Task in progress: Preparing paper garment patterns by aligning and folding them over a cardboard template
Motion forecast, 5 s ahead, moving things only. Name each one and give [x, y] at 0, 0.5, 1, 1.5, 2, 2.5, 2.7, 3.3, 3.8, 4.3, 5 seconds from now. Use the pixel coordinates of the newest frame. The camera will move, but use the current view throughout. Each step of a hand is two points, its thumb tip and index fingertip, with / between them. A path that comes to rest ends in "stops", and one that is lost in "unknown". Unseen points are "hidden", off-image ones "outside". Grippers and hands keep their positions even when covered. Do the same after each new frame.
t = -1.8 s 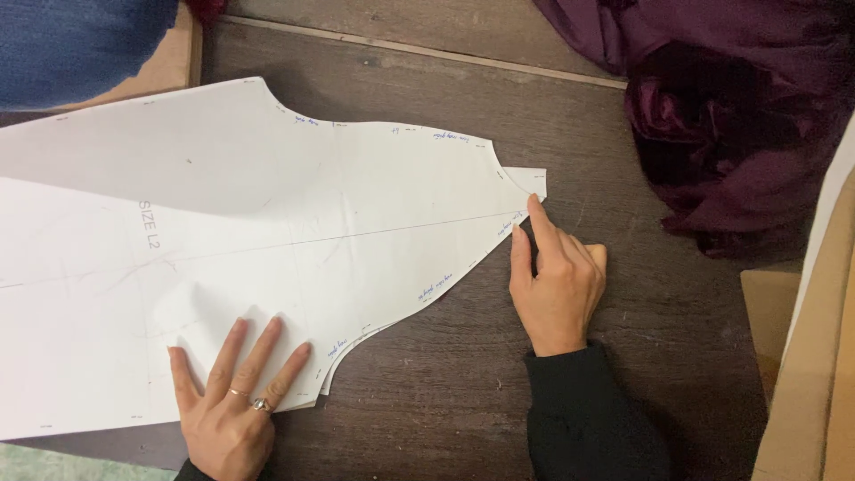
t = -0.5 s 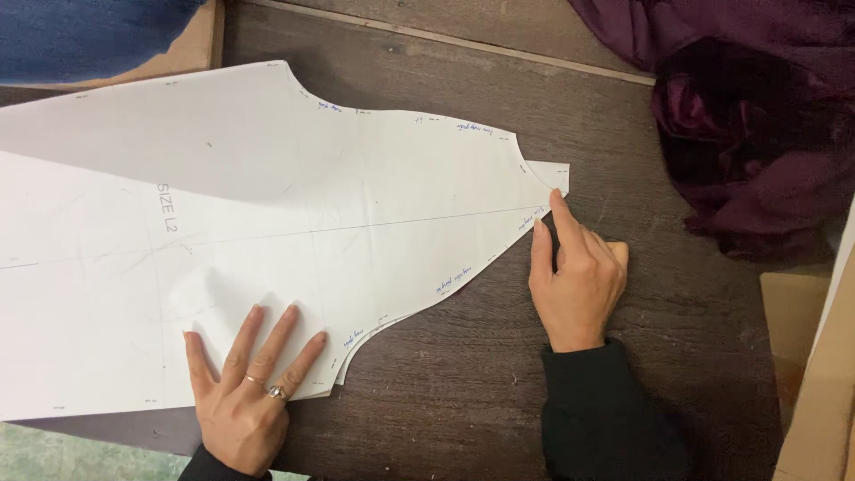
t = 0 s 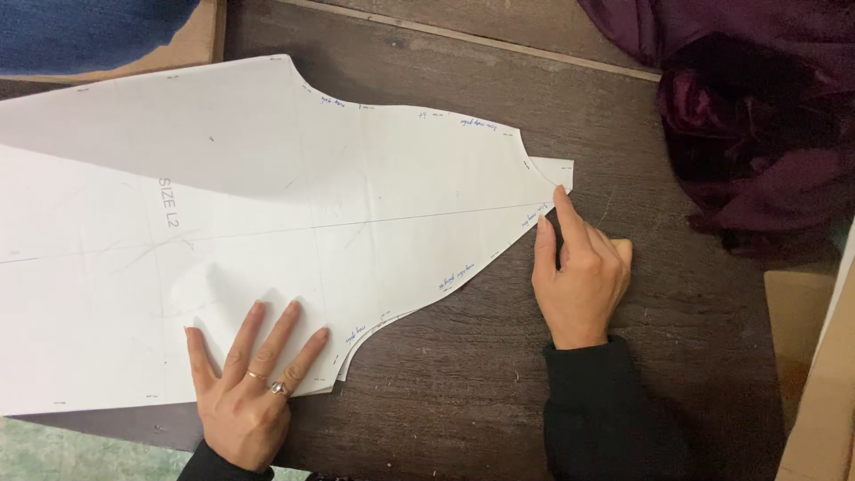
left hand: [267, 365]/[323, 328] [264, 366]/[323, 329] [264, 364]/[324, 328] [271, 360]/[325, 326] [267, 360]/[325, 327] [260, 362]/[324, 327] [260, 363]/[324, 327] [264, 361]/[312, 322] [270, 365]/[312, 323] [263, 373]/[306, 320] [254, 383]/[304, 324]

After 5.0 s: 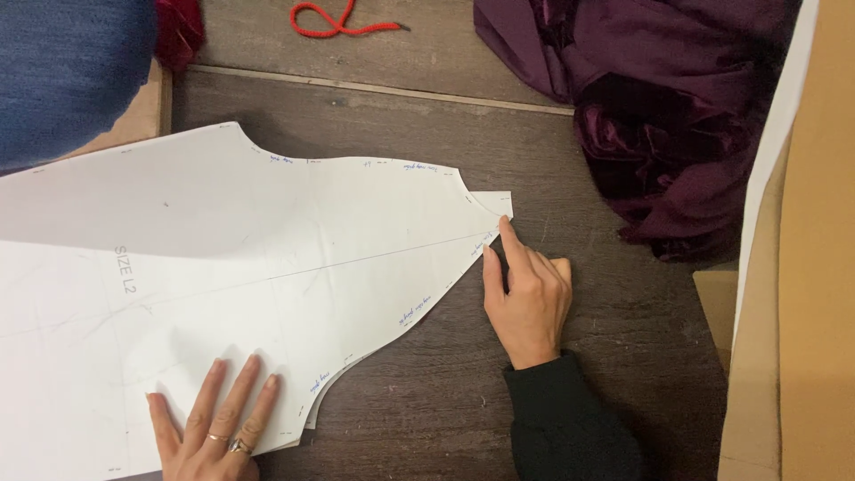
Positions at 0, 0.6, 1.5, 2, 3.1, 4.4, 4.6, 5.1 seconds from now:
left hand: [226, 443]/[273, 375] [224, 436]/[273, 375] [235, 427]/[278, 371] [239, 428]/[281, 370] [236, 432]/[281, 373] [233, 422]/[287, 372] [239, 420]/[290, 375] [246, 424]/[290, 378]
right hand: [489, 250]/[503, 221] [489, 249]/[503, 218] [490, 251]/[505, 220] [492, 251]/[506, 219] [492, 250]/[506, 218] [468, 252]/[514, 215] [465, 256]/[515, 214] [454, 267]/[514, 213]

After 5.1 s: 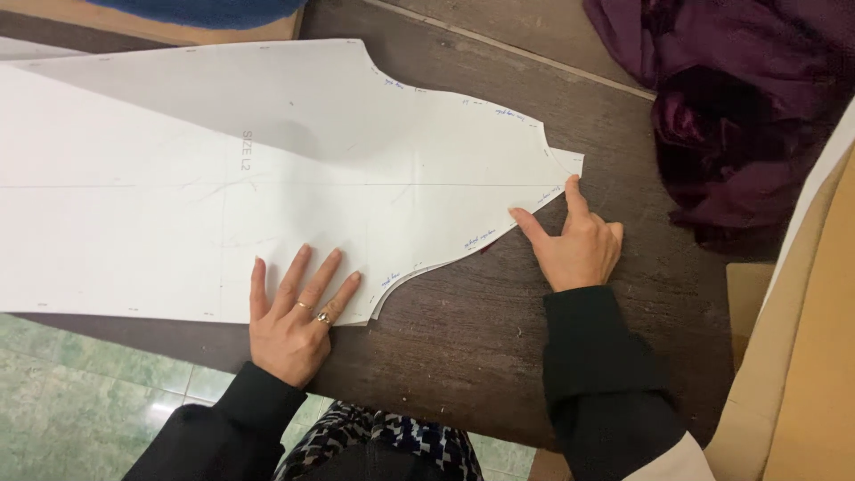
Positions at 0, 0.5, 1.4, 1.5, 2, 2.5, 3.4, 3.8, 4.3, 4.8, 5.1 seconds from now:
left hand: [313, 305]/[361, 274] [321, 318]/[357, 275] [451, 281]/[470, 248] [450, 282]/[469, 247] [343, 323]/[353, 277] [346, 326]/[364, 306] [358, 306]/[373, 286] [367, 311]/[381, 294] [373, 310]/[383, 294] [378, 316]/[386, 300] [405, 329]/[390, 299]
right hand: [511, 215]/[575, 178] [509, 215]/[575, 179] [525, 212]/[538, 192] [497, 224]/[488, 213] [461, 246]/[470, 235] [453, 248]/[472, 235] [455, 251]/[476, 233] [457, 252]/[479, 236] [467, 265]/[472, 240] stops

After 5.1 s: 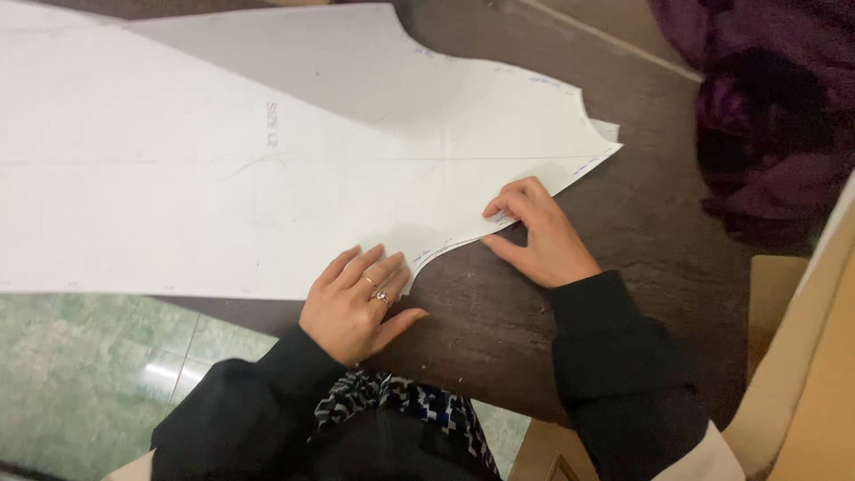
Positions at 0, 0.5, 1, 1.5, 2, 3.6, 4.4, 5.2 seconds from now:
white paper sleeve pattern stack: [287, 160] [287, 168] [283, 148] [276, 145] [278, 141] [432, 262] [177, 209] [48, 185]
left hand: [422, 302]/[409, 271] [571, 174]/[585, 120] [566, 177]/[595, 104] [558, 173]/[570, 132] [561, 176]/[573, 118] outside outside outside
right hand: [487, 243]/[489, 217] [477, 230]/[494, 193] [479, 239]/[478, 191] [470, 239]/[469, 209] [477, 235]/[476, 225] [570, 143]/[562, 137] outside outside

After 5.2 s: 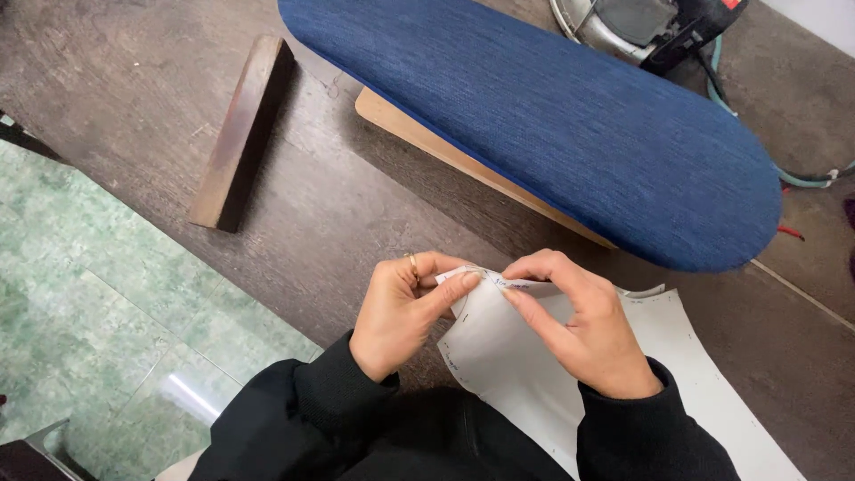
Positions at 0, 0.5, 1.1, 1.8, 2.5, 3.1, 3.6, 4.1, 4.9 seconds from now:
white paper sleeve pattern stack: [564, 394] [560, 392] [562, 400] [558, 400] [561, 403] [560, 402] [560, 398] [559, 396] [594, 405]
left hand: [476, 279]/[480, 278] [477, 283]/[479, 281] [476, 289]/[477, 281] [480, 296]/[475, 289] [481, 297]/[479, 291] [481, 296]/[480, 291] [482, 296]/[479, 292] [480, 293]/[476, 294] [450, 277]/[447, 278]
right hand: [510, 294]/[505, 279] [501, 292]/[500, 284] [503, 296]/[500, 282] [493, 292]/[489, 291] [495, 288]/[504, 294] [496, 287]/[503, 293] [497, 286]/[503, 293] [494, 286]/[503, 292] [560, 308]/[551, 286]

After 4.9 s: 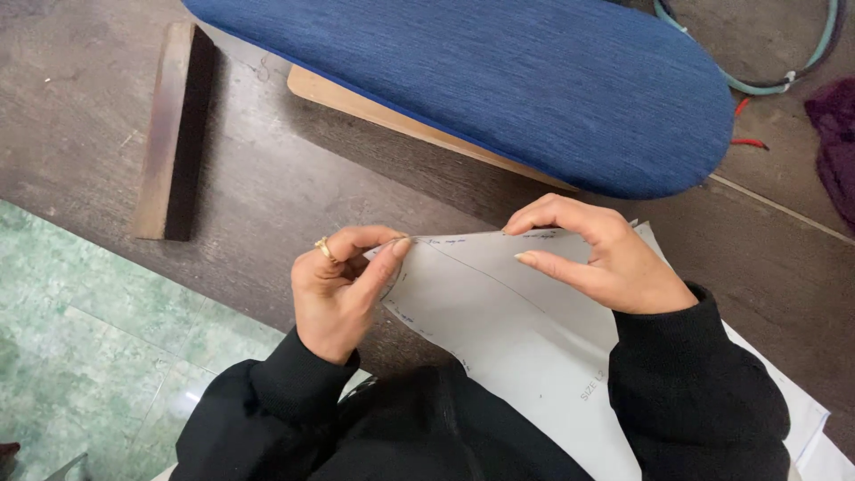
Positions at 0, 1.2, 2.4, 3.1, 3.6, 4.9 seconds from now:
white paper sleeve pattern stack: [564, 347] [566, 349] [564, 355] [568, 359] [558, 358] [579, 369]
left hand: [403, 246]/[399, 247] [377, 245]/[372, 243] [376, 253]/[368, 250] [364, 259]/[359, 257] [359, 258]/[355, 257] [448, 265]/[453, 271]
right hand: [520, 258]/[508, 236] [533, 262]/[517, 250] [528, 256]/[534, 258] [530, 261]/[514, 243] [524, 260]/[520, 260] [571, 280]/[579, 263]

